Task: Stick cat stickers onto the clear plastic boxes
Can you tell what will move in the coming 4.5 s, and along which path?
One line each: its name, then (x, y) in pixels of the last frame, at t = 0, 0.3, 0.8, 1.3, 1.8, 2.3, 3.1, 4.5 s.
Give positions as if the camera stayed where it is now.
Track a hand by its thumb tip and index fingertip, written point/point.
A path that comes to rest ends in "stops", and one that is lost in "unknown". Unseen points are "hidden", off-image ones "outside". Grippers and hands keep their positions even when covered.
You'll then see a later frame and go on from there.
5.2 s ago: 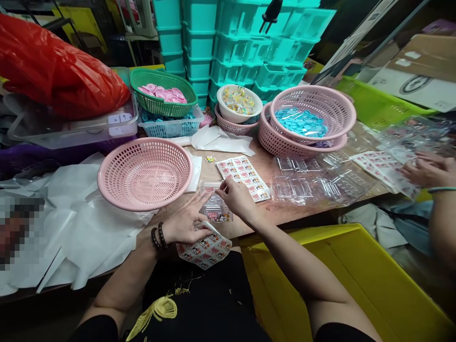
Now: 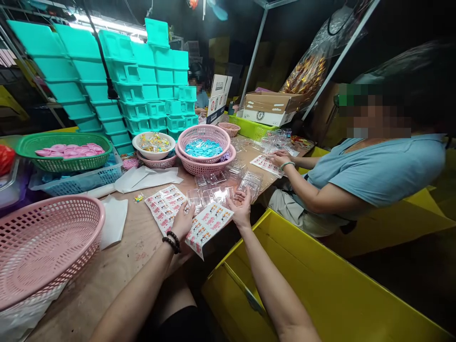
cat sticker sheet: (209, 226) (207, 221) (139, 252) (136, 256) (132, 260) (139, 265) (136, 263) (122, 303)
clear plastic box: hidden hidden (158, 203) (139, 240) (129, 223) (117, 227) stops
clear plastic box: hidden hidden (188, 221) (158, 264) (148, 248) stops
clear plastic box: hidden hidden (179, 214) (156, 250) hidden hidden hidden (129, 243)
left hand: (196, 203)/(189, 200) (196, 200)/(192, 202) (143, 215)/(153, 216) unknown
right hand: (227, 196)/(246, 185) (225, 194)/(242, 185) (187, 224)/(211, 209) (160, 255)/(182, 232) (122, 210)/(134, 211) (117, 218)/(120, 219) (125, 218)/(131, 204) (120, 273)/(115, 279)

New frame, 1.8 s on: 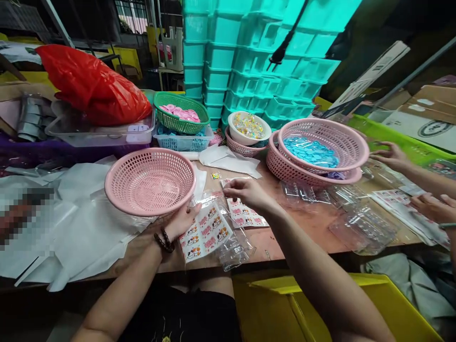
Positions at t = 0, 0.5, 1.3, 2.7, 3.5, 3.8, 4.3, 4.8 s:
cat sticker sheet: (205, 233) (211, 241) (211, 240) (218, 283) (229, 258) (229, 258) (229, 259) (227, 262)
clear plastic box: (217, 202) (205, 200) stops
left hand: (202, 204)/(200, 198) (202, 205)/(199, 208) (201, 204)/(197, 209) (209, 255)/(209, 262) (209, 247)/(208, 251) (209, 247)/(209, 248) (210, 247)/(210, 250) (209, 244)/(208, 248)
right hand: (221, 190)/(227, 194) (204, 190)/(207, 193) (208, 193)/(213, 181) (222, 255)/(214, 256) (216, 201)/(224, 203) (215, 204)/(221, 204) (215, 202)/(220, 203) (222, 202)/(225, 189)

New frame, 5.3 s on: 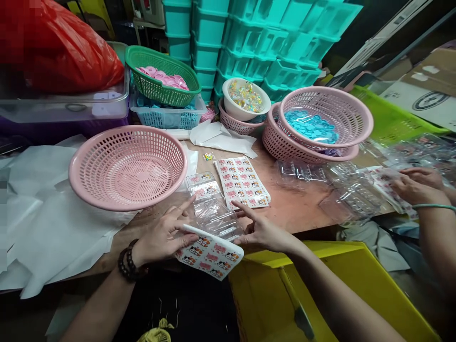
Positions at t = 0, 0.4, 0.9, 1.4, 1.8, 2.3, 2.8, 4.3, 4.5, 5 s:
cat sticker sheet: (210, 254) (203, 256) (207, 279) (205, 298) (213, 283) (217, 276) (217, 275) (205, 294) (189, 312) (160, 308)
clear plastic box: (223, 226) (223, 226) (223, 226) (223, 226) (223, 226) (223, 226) (223, 226) (202, 242) (196, 235) (193, 240)
clear plastic box: (214, 211) (214, 211) (214, 211) (214, 211) (214, 211) (214, 211) (214, 211) (204, 211) (192, 206) (192, 206)
cat sticker: hidden hidden hidden hidden (222, 222) (202, 216) (201, 215) hidden hidden hidden
left hand: (194, 237)/(198, 236) (183, 244)/(184, 249) (199, 275)/(195, 249) (201, 278)/(192, 270) (199, 274)/(193, 272) (194, 270)/(195, 270) (197, 268)/(197, 269) (197, 276)/(191, 272) (179, 295)/(173, 288) (144, 300)/(141, 297)
right hand: (233, 243)/(231, 204) (236, 227)/(236, 206) (217, 272)/(227, 272) (231, 266)/(220, 263) (228, 228)/(230, 227) (202, 210)/(212, 211) (198, 211)/(210, 211) (213, 244)/(199, 230) (196, 242)/(182, 228) (170, 259)/(154, 252)

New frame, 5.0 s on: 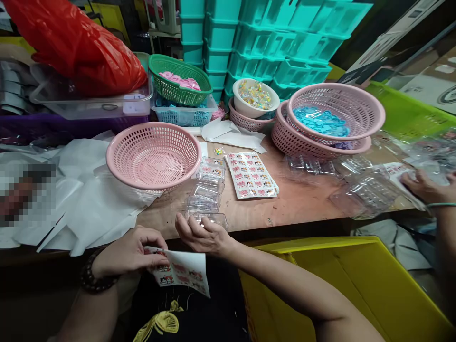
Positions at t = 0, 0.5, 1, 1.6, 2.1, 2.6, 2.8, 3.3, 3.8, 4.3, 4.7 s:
cat sticker sheet: (182, 270) (194, 263) (199, 252) (203, 272) (195, 273) (205, 250) (206, 249) (205, 247) (203, 249) (205, 249) (206, 248)
clear plastic box: (207, 221) (201, 218) stops
left hand: (169, 260)/(165, 261) (181, 255)/(176, 254) (195, 247)/(195, 246) (202, 260)/(198, 262) (194, 261)/(186, 273) (190, 255)/(192, 256) (190, 254)/(190, 253) (190, 254)/(191, 254) (190, 258)/(191, 258) (190, 258)/(192, 257) (195, 256)/(196, 257)
right hand: (188, 235)/(174, 228) (205, 233)/(193, 219) (210, 252)/(211, 240) (216, 264)/(210, 274) (213, 279)/(193, 277) (206, 211)/(218, 218) (200, 211)/(215, 216) (196, 209)/(212, 212) (199, 213)/(212, 215) stops

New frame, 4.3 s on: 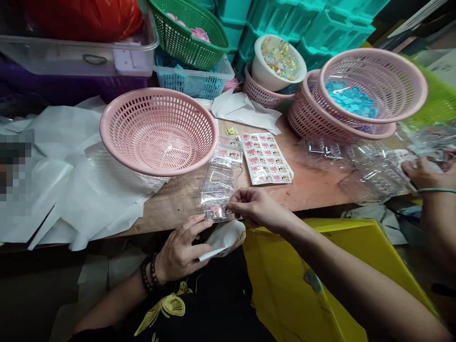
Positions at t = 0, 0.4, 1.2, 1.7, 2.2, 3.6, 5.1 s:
cat sticker sheet: (224, 240) (226, 239) (222, 237) (220, 235) (231, 249) (225, 271) (218, 237)
clear plastic box: (217, 206) (217, 205) (218, 205) (219, 208) (231, 221) (271, 192) (271, 192)
clear plastic box: (219, 180) (219, 180) (219, 180) (219, 180) (219, 180) (219, 180) (218, 194)
cat sticker: (220, 210) (222, 210) (223, 211) (223, 213) (233, 217) (272, 187) (272, 187)
left hand: (209, 250)/(212, 248) (214, 248)/(215, 248) (212, 244)/(210, 247) (210, 242)/(207, 246) (210, 246)/(211, 248) (224, 246)/(213, 252) (213, 218)/(215, 219)
right hand: (222, 204)/(234, 206) (222, 206)/(233, 208) (223, 206)/(235, 208) (231, 205)/(235, 201) (252, 217)/(240, 207) (248, 239)/(239, 241) (230, 203)/(223, 192)

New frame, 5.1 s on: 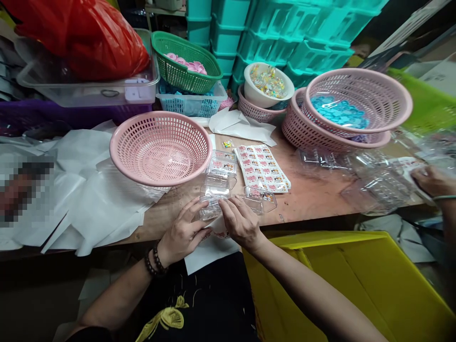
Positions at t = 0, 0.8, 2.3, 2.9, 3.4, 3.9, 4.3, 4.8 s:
cat sticker sheet: (212, 245) (213, 237) (216, 235) stops
cat sticker: hidden hidden (216, 207) (208, 209) (207, 209) (208, 209) (209, 210) (211, 212)
left hand: (207, 227)/(209, 227) (202, 219)/(211, 216) (195, 235)/(206, 232) (195, 238)/(206, 233) (195, 237)/(206, 232) (196, 237)/(207, 230) (196, 235)/(207, 231) (200, 231)/(210, 230)
right hand: (223, 211)/(214, 200) (232, 206)/(232, 180) (218, 203)/(224, 208) (205, 204)/(217, 209) (203, 204)/(215, 209) (209, 205)/(216, 209) (212, 204)/(217, 209) (220, 205)/(227, 204)

